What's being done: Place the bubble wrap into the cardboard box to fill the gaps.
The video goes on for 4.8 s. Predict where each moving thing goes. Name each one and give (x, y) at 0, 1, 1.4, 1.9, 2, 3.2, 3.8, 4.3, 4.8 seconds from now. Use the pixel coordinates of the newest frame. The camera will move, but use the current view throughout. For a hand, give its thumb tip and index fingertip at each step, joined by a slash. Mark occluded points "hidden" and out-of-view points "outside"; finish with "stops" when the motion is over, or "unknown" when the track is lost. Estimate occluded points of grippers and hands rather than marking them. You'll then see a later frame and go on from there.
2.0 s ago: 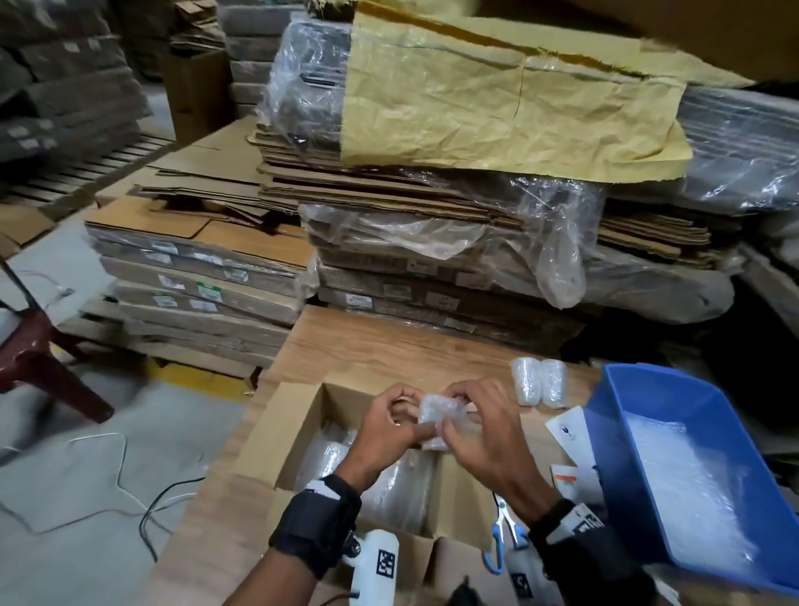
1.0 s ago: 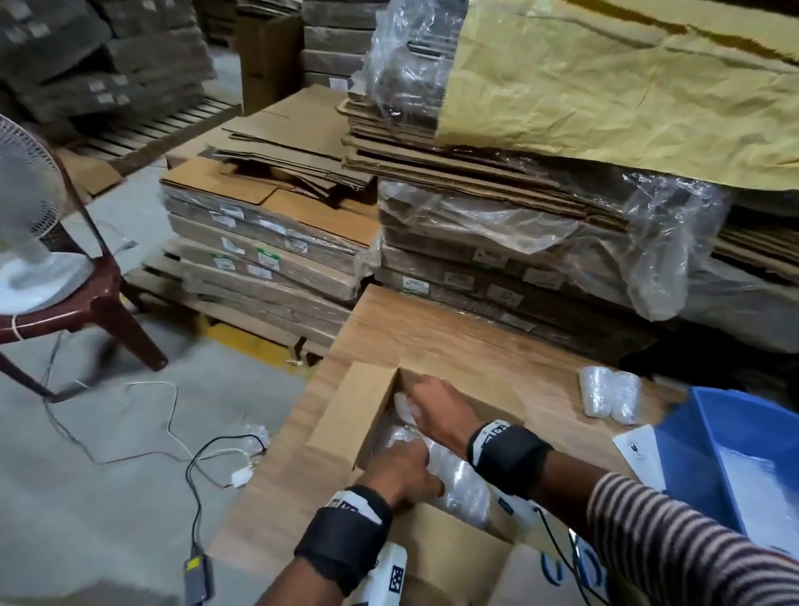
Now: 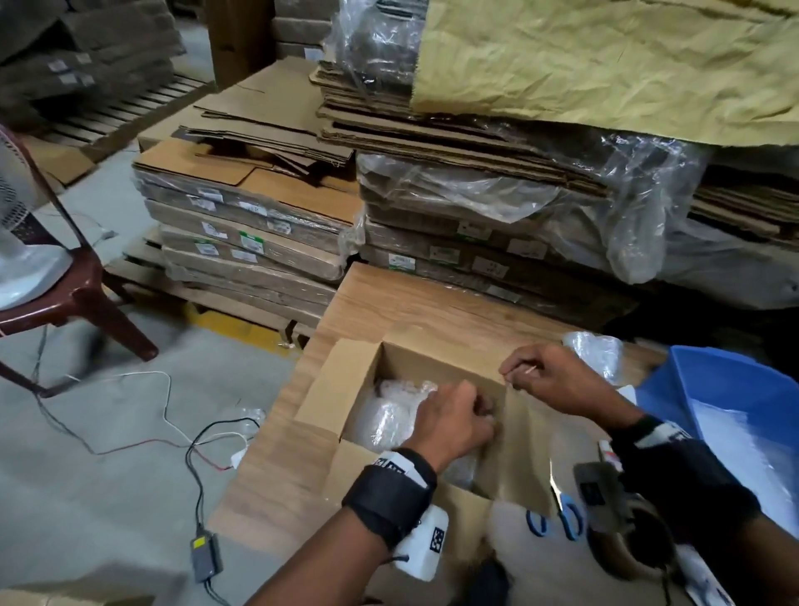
folded bubble wrap wad: hidden (738, 462) (731, 464) outside outside outside outside outside (741, 458)
left hand: (491, 416)/(484, 412) (738, 484)/(744, 476) (716, 469)/(736, 469) outside/(782, 460) outside/(782, 454) (756, 432)/(762, 443) outside (770, 417)/(784, 405) (705, 393)/(729, 404)
right hand: (513, 378)/(501, 380) (726, 495)/(725, 470) (729, 493)/(720, 481) outside outside outside outside outside (761, 456)/(759, 435)

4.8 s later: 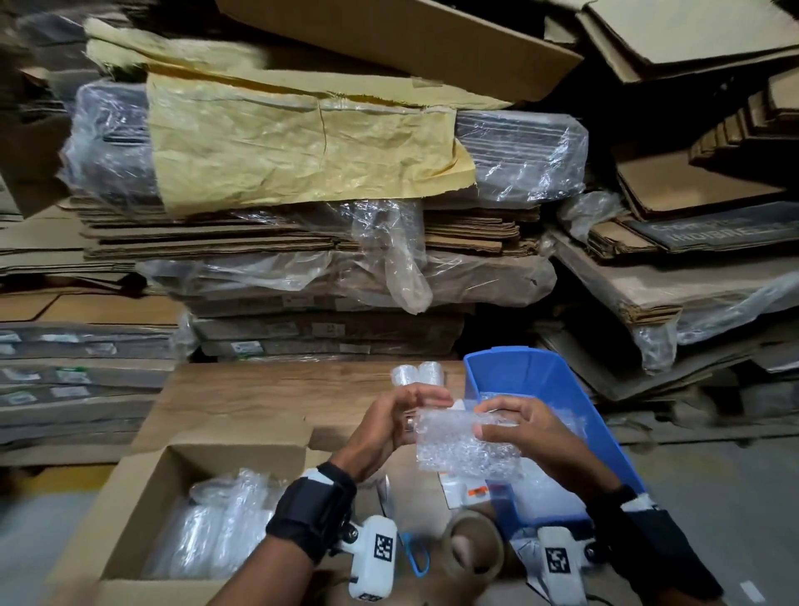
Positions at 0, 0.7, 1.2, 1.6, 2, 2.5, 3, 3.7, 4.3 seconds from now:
folded bubble wrap wad: (464, 441) (387, 429) (355, 451) (319, 457) (268, 421) (253, 482) (257, 489) (255, 488) (250, 488)
left hand: (418, 397)/(450, 398) (366, 433)/(367, 440) (338, 445)/(337, 445) (293, 441)/(299, 435) (248, 441)/(247, 431) (221, 505)/(230, 502) (225, 516)/(239, 505) (227, 518)/(245, 502) (308, 447)/(321, 443)
right hand: (474, 434)/(475, 415) (377, 423)/(380, 394) (332, 458)/(332, 422) (293, 454)/(298, 427) (251, 424)/(254, 402) (258, 465)/(242, 474) (258, 493)/(260, 479) (257, 505)/(265, 507) (381, 444)/(371, 440)

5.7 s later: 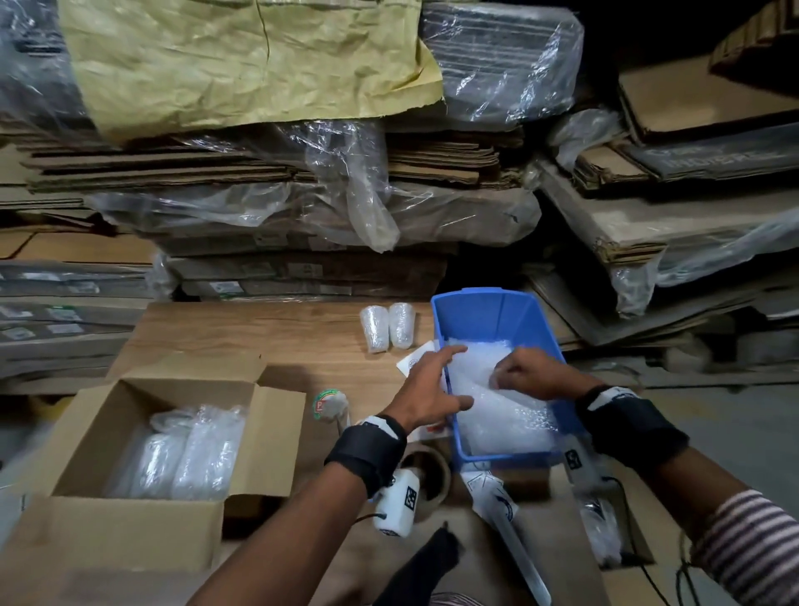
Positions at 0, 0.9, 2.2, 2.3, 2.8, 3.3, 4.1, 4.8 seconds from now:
bubble wrap sheet: (497, 397) (315, 369) (162, 459) (159, 460) (163, 459) (173, 454) stops
left hand: (471, 402)/(465, 353) (254, 371)/(251, 340) (136, 449)/(150, 440) (136, 452)/(151, 446) (145, 449)/(155, 439) (241, 387)/(239, 387) (459, 394)/(462, 387) (454, 390)/(464, 372)
right hand: (496, 384)/(496, 392) (407, 336)/(407, 308) (218, 453)/(214, 430) (213, 442)/(208, 442) (222, 456)/(222, 461) (322, 372)/(312, 376) (475, 428)/(475, 389) (490, 393)/(491, 392)

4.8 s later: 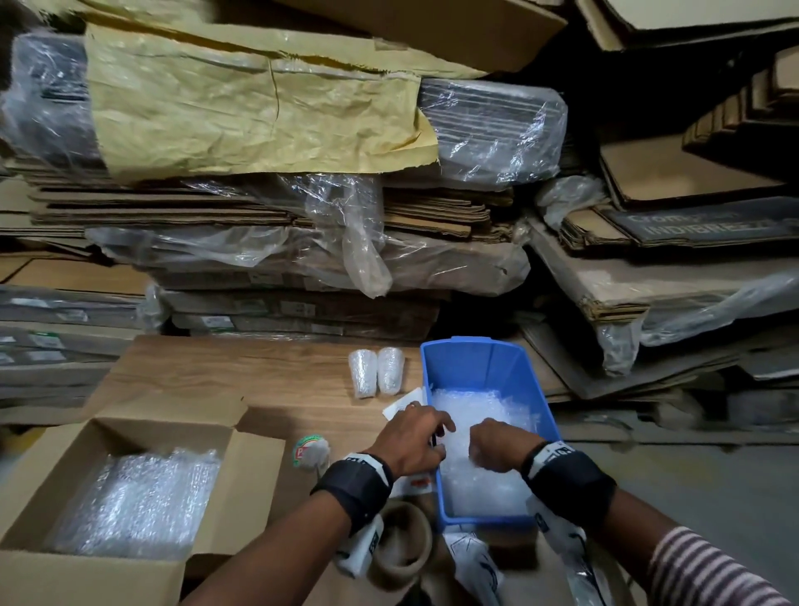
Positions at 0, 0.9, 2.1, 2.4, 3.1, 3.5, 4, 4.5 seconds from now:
bubble wrap sheet: (484, 435) (484, 404) (124, 467) (125, 487) (136, 495) (150, 498) (145, 500) (169, 459)
left hand: (439, 445)/(450, 425) (435, 397)/(426, 396) (88, 439)/(94, 422) (77, 476)/(103, 453) (115, 502)/(136, 468) (135, 518)/(146, 474) (123, 501)/(140, 456) (67, 479)/(62, 440)
right hand: (476, 449)/(478, 447) (603, 346)/(513, 373) (213, 460)/(208, 449) (210, 460)/(199, 460) (173, 503)/(173, 467) (199, 508)/(185, 461) (199, 492)/(187, 461) (209, 470)/(223, 431)

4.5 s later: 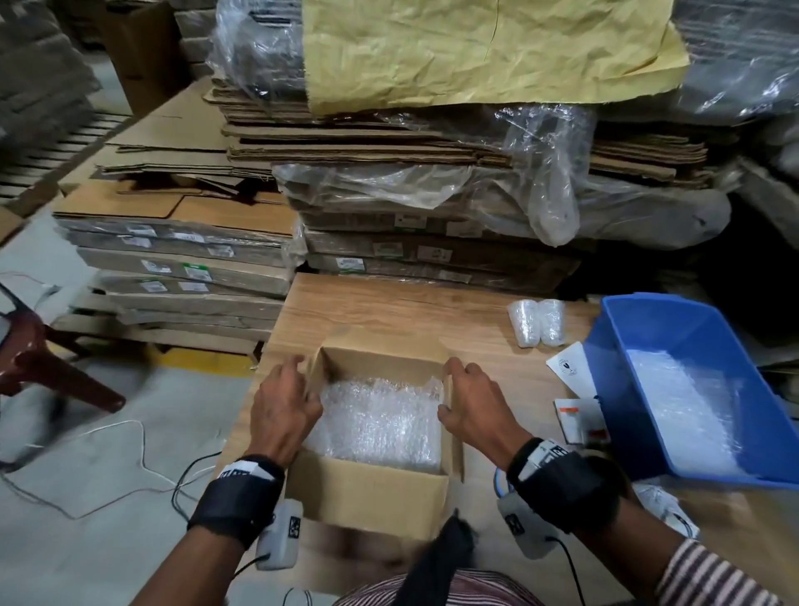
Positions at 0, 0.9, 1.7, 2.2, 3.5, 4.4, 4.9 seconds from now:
open cardboard box: (377, 431) (386, 391) stops
bubble wrap sheet: hidden hidden (707, 405) (723, 403) (433, 348) (390, 387) (388, 384)
left hand: (317, 398)/(307, 364) (391, 353)/(386, 337) (664, 418)/(666, 404) (684, 421)/(691, 365) (370, 348)/(340, 299) (334, 379)/(358, 352) (366, 400)/(365, 389)
right hand: (441, 403)/(446, 369) (488, 356)/(496, 351) (663, 455)/(662, 413) (729, 403)/(721, 409) (489, 336)/(490, 321) (439, 369)/(424, 363) (429, 407)/(404, 363)

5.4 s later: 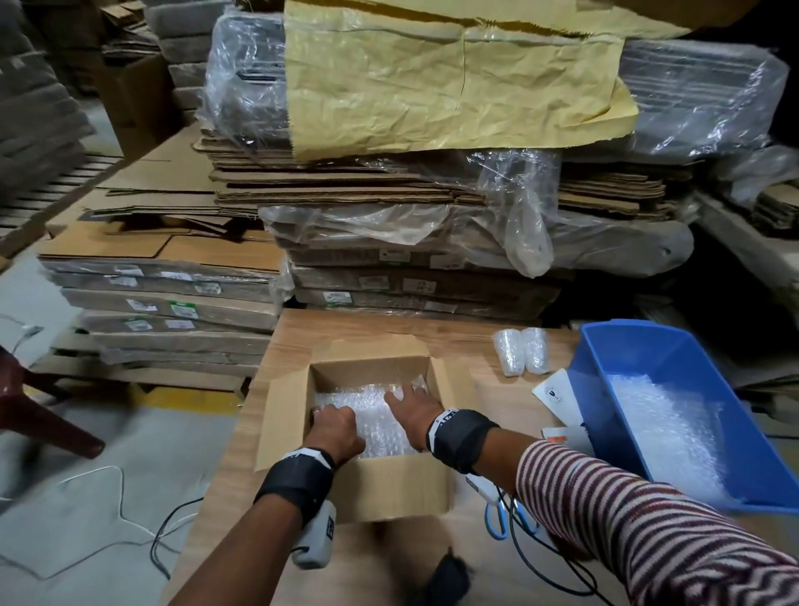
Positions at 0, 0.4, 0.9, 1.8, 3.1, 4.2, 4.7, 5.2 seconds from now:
bubble-wrapped cup: (509, 351) (509, 351) (510, 352) (496, 353) (365, 403) (365, 412) (368, 421) (368, 421)
bubble-wrapped cup: (534, 350) (534, 350) (531, 346) (520, 346) (405, 398) (393, 409) (391, 417) (391, 417)
left hand: (352, 432)/(347, 426) (374, 408)/(373, 405) (510, 349)/(508, 337) (528, 349)/(493, 331) (388, 412)/(360, 378) (372, 419)/(354, 392) (474, 383)/(476, 378) (650, 404)/(652, 399)
right hand: (424, 437)/(391, 390) (437, 393)/(420, 384) (537, 358)/(537, 345) (527, 348)/(527, 331) (397, 404)/(399, 370) (390, 419)/(403, 382) (526, 369)/(540, 370) (676, 432)/(691, 435)

